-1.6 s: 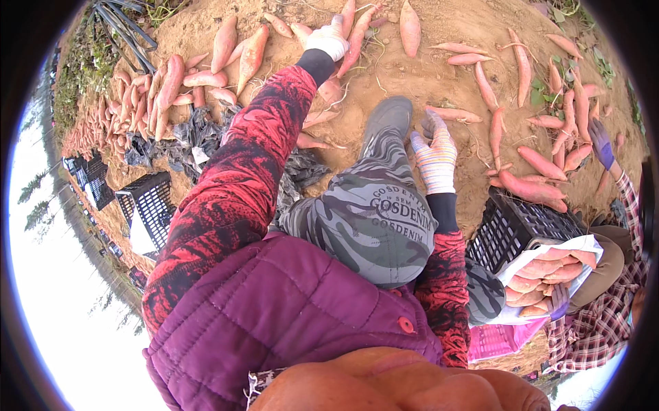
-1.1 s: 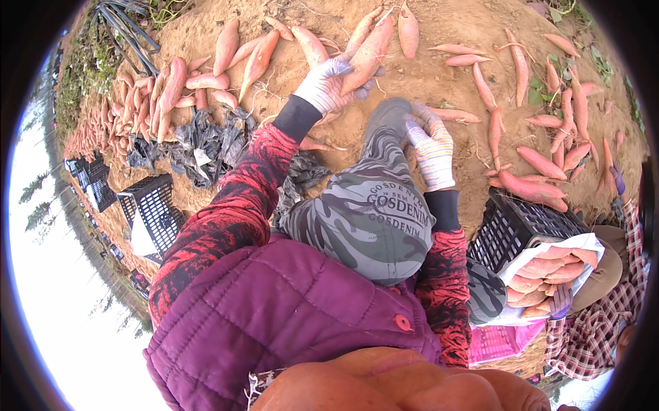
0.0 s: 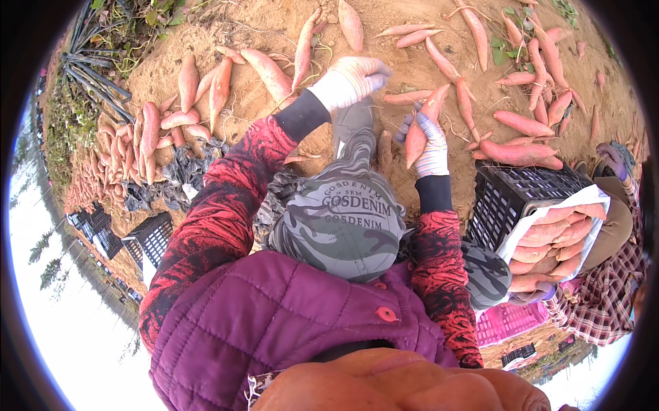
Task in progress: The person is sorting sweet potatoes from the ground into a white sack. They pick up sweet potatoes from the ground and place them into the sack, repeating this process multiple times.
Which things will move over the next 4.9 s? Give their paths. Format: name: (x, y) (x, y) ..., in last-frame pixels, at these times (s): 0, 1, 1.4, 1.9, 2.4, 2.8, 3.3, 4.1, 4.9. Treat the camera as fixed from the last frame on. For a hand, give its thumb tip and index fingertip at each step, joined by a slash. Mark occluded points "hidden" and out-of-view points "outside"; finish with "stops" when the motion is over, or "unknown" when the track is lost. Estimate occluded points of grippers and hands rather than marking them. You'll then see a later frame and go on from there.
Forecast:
long pink sweet potato: (425, 123) (506, 299) (514, 329) hidden hidden hidden hidden hidden hidden
plump pink sweet potato: (351, 25) (504, 219) hidden hidden hidden hidden hidden hidden hidden
pale curved sweet potato: hidden hidden hidden hidden hidden (481, 39) (481, 39) (495, 55) (544, 240)
pink-lined crate: (510, 322) (510, 322) (510, 322) (500, 311) (499, 311) (504, 314) stops
left hand: (382, 84)/(386, 78) (493, 226)/(483, 205) (480, 238)/(467, 211) (497, 222)/(483, 204) (505, 213)/(490, 204) (445, 161)/(448, 151) (454, 74)/(450, 73) (491, 25)/(496, 30) (511, 237)/(510, 227)
right hand: (422, 113)/(416, 108) (504, 310)/(528, 278) (512, 328)/(516, 325) (485, 289)/(488, 285) (481, 291)/(485, 287) (474, 294)/(483, 294) (519, 278)/(527, 269) (504, 249)/(509, 239) (562, 232)/(566, 218)

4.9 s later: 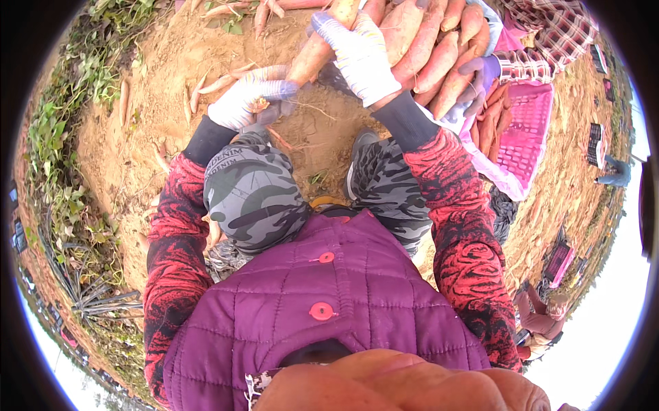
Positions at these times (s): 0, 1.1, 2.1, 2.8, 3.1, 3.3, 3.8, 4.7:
pale curved sweet potato: (320, 45) (494, 123) hidden hidden hidden hidden hidden hidden
curved pink sweet potato: hidden hidden hidden outside (247, 48) (221, 98) hidden hidden
left hand: (294, 89)/(306, 84) (234, 172)/(249, 164) (259, 3)/(256, 0) (243, 15)/(239, 8) (227, 74)/(231, 55) (208, 123)/(211, 98) (187, 136)/(184, 136) (179, 138)/(170, 133)
right hand: (319, 20)/(320, 11) (515, 119)/(510, 98) (483, 122)/(487, 112) (475, 103)/(475, 93) (292, 44)/(271, 30) (248, 78)/(239, 73) (289, 110)/(290, 102) (288, 114)/(288, 108)

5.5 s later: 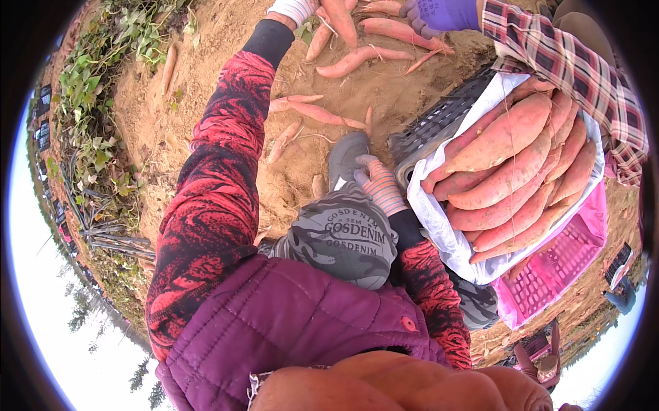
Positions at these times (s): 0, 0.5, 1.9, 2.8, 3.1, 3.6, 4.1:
slender pink sweet potato: hidden hidden (339, 6) (458, 76) (200, 145) hidden hidden
left hand: outside outside (321, 15)/(336, 18) (415, 109)/(429, 68) (219, 165)/(200, 150) outside outside
right hand: (356, 173)/(358, 160) (360, 175)/(361, 163) (370, 178)/(372, 163) (368, 199)/(370, 189) (380, 200)/(381, 186) (371, 196)/(369, 186) (376, 206)/(376, 195)

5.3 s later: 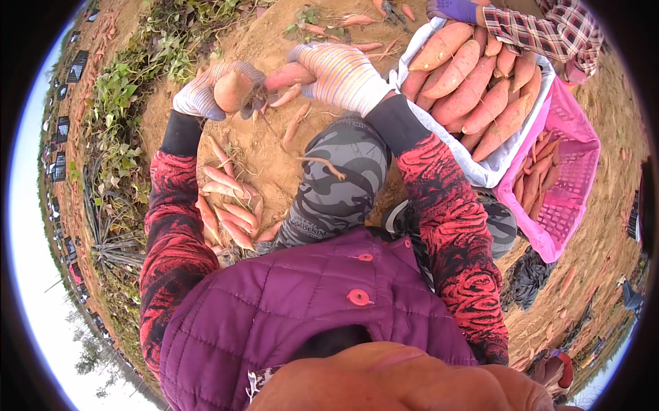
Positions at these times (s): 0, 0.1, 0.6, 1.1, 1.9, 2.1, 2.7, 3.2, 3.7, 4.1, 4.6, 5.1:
tapered orange sweet potato: (233, 90) (248, 91) (263, 39) (522, 140) hidden hidden hidden hidden hidden hidden hidden hidden
small reddish sweet potato: (290, 76) (290, 80) (483, 149) hidden hidden hidden hidden hidden hidden hidden hidden hidden
pink-lined crate: (551, 170) (551, 170) (551, 170) (551, 170) (551, 170) (551, 170) (551, 170) (551, 170) (551, 170) (541, 183) (543, 185) (542, 199)
left hand: (220, 104)/(251, 79) (231, 112)/(259, 89) (263, 55)/(266, 47) (505, 179)/(521, 139) (373, 143)/(375, 126) (353, 149)/(373, 133) (365, 137)/(375, 128) (414, 184)/(402, 155) (442, 302)/(432, 254) (421, 341)/(414, 290) (409, 359)/(400, 319) (416, 373)/(405, 344)
right hand: (295, 85)/(291, 64) (308, 95)/(305, 74) (492, 111)/(503, 88) (516, 145)/(529, 127) (517, 218)/(529, 219) (516, 223)/(523, 220) (507, 241)/(510, 227) (500, 229)/(500, 219) (517, 267)/(519, 254) (508, 231)/(511, 219) (514, 224)/(510, 213) (517, 240)/(514, 232)

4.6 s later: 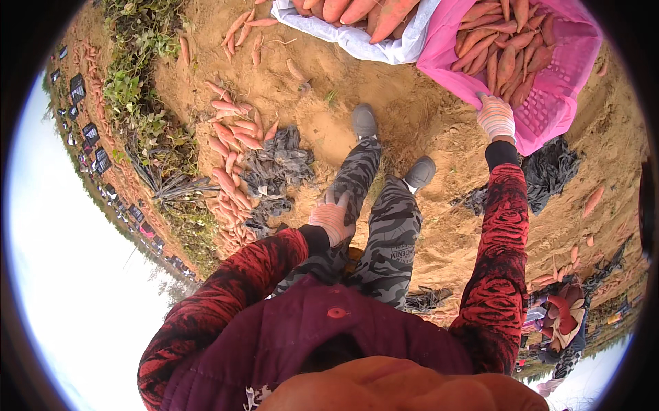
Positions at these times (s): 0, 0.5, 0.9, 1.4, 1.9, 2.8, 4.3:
pink-lined crate: (512, 62) (510, 74) (482, 163) (436, 190) (402, 215) (359, 263) (339, 280)
left hand: (352, 227)/(345, 190) (369, 245)/(358, 214) (305, 252)/(301, 243) (292, 292)/(292, 291) (326, 313)/(328, 310) (314, 311)/(315, 310) (278, 279)/(276, 274)
right hand: (484, 105)/(480, 92) (487, 124)/(488, 114) (465, 206)/(466, 195) (423, 214)/(426, 204) (404, 238)/(409, 230) (357, 266)/(361, 261) (323, 285)/(325, 280)

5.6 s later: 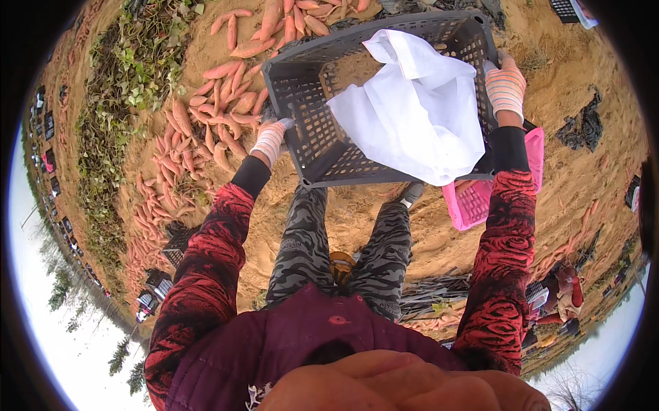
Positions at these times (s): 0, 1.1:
black crate with white sack: (383, 98) (370, 96)
left hand: (287, 120)/(290, 118) (306, 228)/(305, 213)
right hand: (493, 68)/(499, 58) (397, 145)/(401, 137)

